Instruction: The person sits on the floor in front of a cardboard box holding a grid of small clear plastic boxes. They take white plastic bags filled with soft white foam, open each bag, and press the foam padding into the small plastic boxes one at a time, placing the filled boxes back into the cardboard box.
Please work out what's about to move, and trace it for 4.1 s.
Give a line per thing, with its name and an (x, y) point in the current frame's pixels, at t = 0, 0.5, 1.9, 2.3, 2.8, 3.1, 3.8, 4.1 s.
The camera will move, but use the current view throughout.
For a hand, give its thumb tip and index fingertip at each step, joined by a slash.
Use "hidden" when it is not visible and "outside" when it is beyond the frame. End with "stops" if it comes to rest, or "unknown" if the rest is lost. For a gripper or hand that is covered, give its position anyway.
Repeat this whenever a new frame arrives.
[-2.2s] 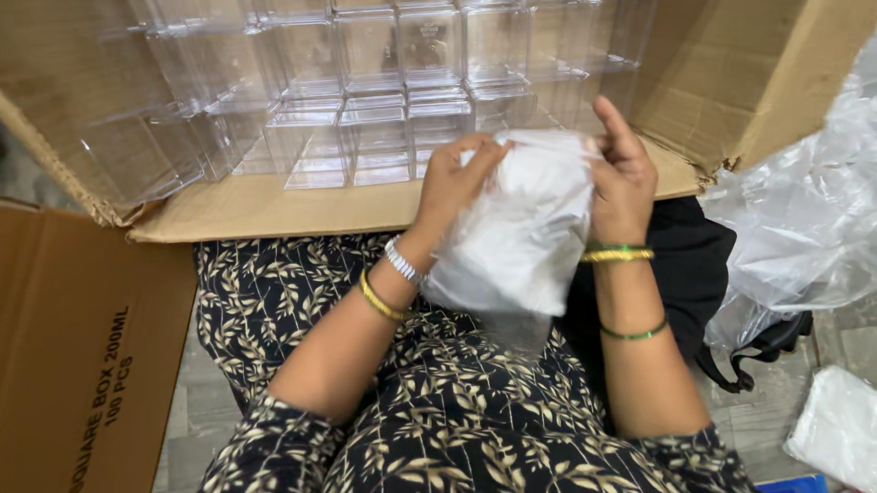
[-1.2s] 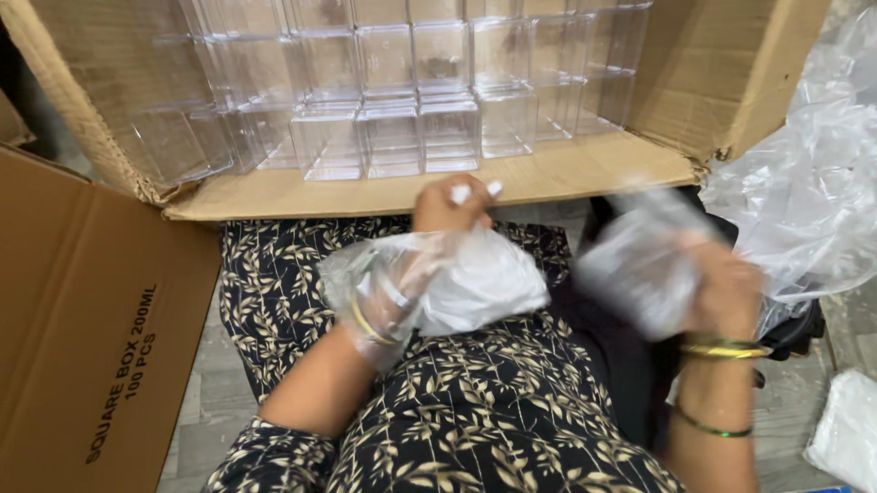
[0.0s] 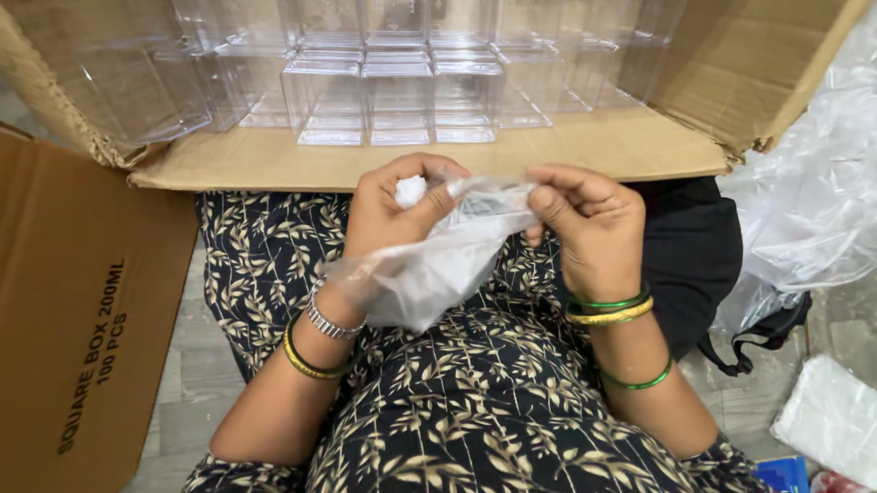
bunch of white plastic bags: (418, 260) (435, 250) (461, 257) (463, 281) (467, 252) (476, 256) (434, 278) (413, 256)
thin clear plastic bag: (445, 246) (460, 159) (512, 230) (592, 298) (781, 203) hidden hidden hidden
small clear plastic box: (466, 105) (466, 105) (534, 209) (588, 270) (793, 205) hidden hidden hidden
thin clear plastic bag: hidden hidden hidden hidden hidden (474, 291) (461, 300) (440, 304)
left hand: (459, 191)/(457, 188) (431, 150)/(446, 146) (471, 144)/(470, 157) (504, 174)/(493, 185) (481, 182)/(485, 152) (490, 175)/(496, 126) (471, 211)/(454, 190) (414, 203)/(405, 189)
right hand: (541, 191)/(539, 175) (555, 150)/(555, 149) (556, 185)/(527, 180) (607, 236)/(601, 236) (790, 225)/(834, 221) (707, 175)/(712, 176) (496, 197)/(507, 186) (502, 192)/(494, 181)

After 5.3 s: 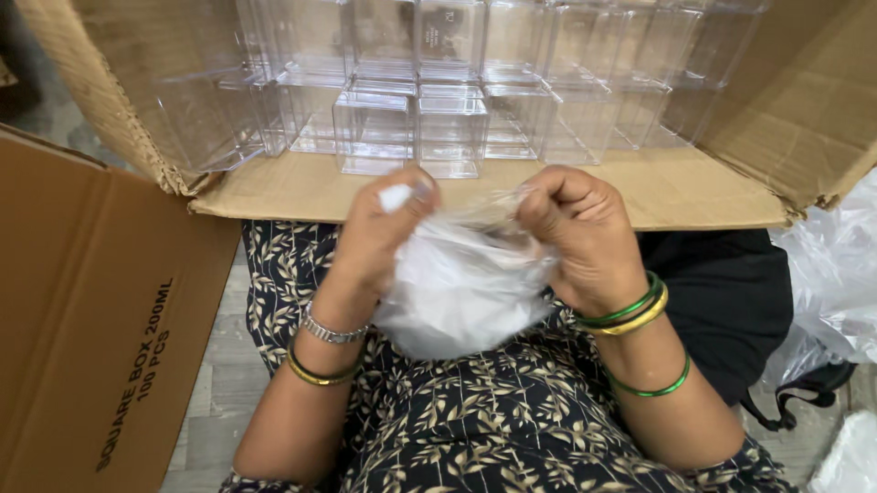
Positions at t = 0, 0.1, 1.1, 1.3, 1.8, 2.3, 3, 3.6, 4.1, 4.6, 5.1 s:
bunch of white plastic bags: (445, 299) (464, 316) (428, 226) (437, 219) (477, 279) (459, 296) (448, 340) (464, 352) (469, 347) (453, 332) (453, 337)
thin clear plastic bag: (477, 260) (498, 259) (461, 160) (468, 165) (509, 201) (468, 208) (456, 260) (453, 256) (479, 269) (497, 290) (500, 296)
small clear plastic box: (451, 134) (451, 134) (446, 116) (456, 133) (503, 169) (469, 171) (468, 215) (499, 238) (525, 238) (523, 247) (522, 253)
left hand: (432, 186)/(434, 209) (452, 202)/(454, 224) (410, 117)/(404, 112) (420, 113)/(407, 113) (459, 148)/(461, 132) (422, 164)/(432, 138) (419, 199)/(427, 186) (445, 205)/(456, 198) (470, 200)/(472, 207) (503, 298)/(502, 188) (500, 305)/(504, 199)
right hand: (538, 192)/(536, 197) (565, 176)/(551, 199) (470, 114)/(461, 94) (488, 122)/(476, 101) (543, 153)/(547, 125) (514, 183)/(516, 138) (497, 184)/(478, 168) (560, 203)/(535, 163) (510, 313)/(543, 170) (509, 305)/(552, 178) (523, 323)/(556, 184)

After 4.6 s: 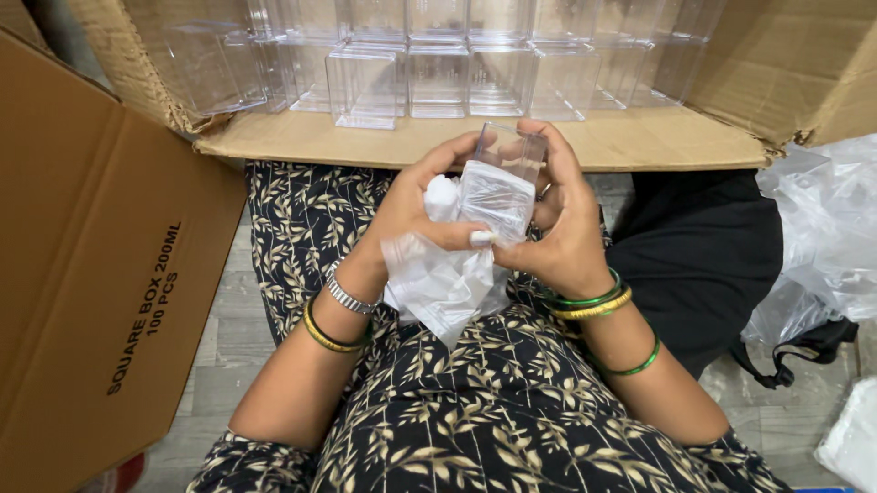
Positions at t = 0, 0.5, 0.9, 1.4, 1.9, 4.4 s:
bunch of white plastic bags: (438, 271) (438, 275) (429, 293) (424, 283) (424, 282) (474, 241)
left hand: (484, 233)/(485, 135) (481, 241)/(487, 145) (485, 248)/(494, 151) (479, 241)/(488, 154) (480, 241)/(489, 160) (469, 156)/(471, 118)
right hand: (491, 243)/(531, 121) (502, 256)/(533, 124) (493, 264)/(537, 127) (503, 264)/(526, 131) (499, 265)/(522, 138) (856, 233)/(864, 223)

